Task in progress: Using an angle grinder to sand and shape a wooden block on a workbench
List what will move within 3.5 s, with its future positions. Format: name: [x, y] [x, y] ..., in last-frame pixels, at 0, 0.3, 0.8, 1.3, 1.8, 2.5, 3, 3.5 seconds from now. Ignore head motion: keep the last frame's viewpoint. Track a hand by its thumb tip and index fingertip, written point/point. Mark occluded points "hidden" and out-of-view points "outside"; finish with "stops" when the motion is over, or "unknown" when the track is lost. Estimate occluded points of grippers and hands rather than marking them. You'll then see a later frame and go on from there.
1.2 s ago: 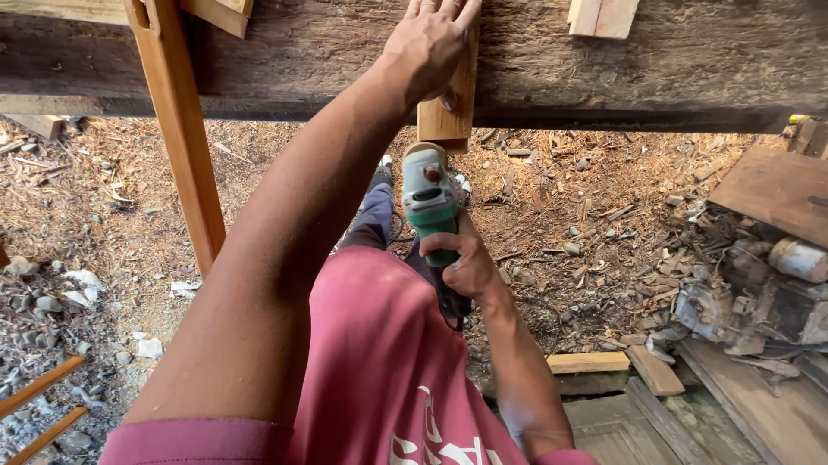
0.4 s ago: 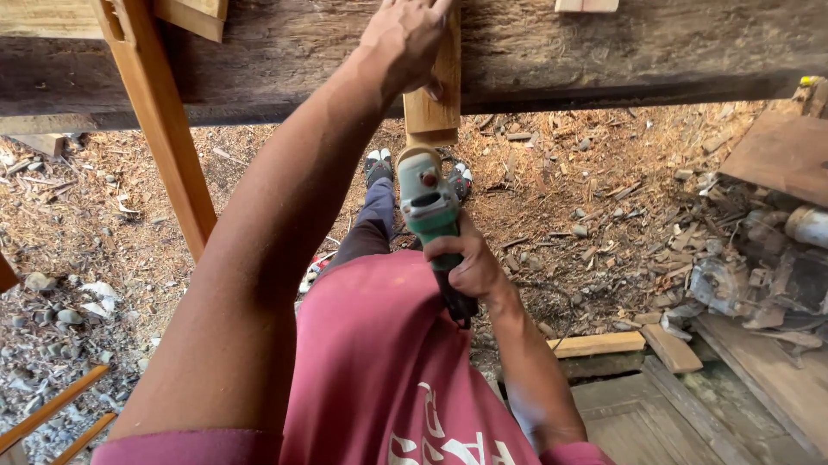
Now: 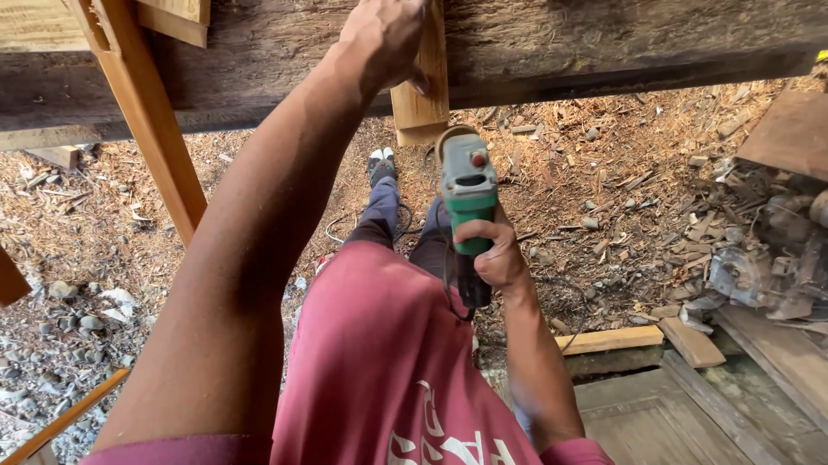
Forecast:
green angle grinder: [470, 211] [432, 220] [473, 207] [509, 221] [620, 221] outside outside outside
left hand: [436, 100]/outside [435, 100]/outside [439, 97]/outside [432, 69]/outside [618, 205]/[603, 241] [810, 222]/[784, 192] [820, 15]/outside [809, 13]/outside
right hand: [477, 258]/[456, 245] [452, 264]/[426, 252] [482, 258]/[457, 241] [513, 271]/[498, 247] [598, 301]/[583, 241] outside [704, 212]/[684, 211] unknown

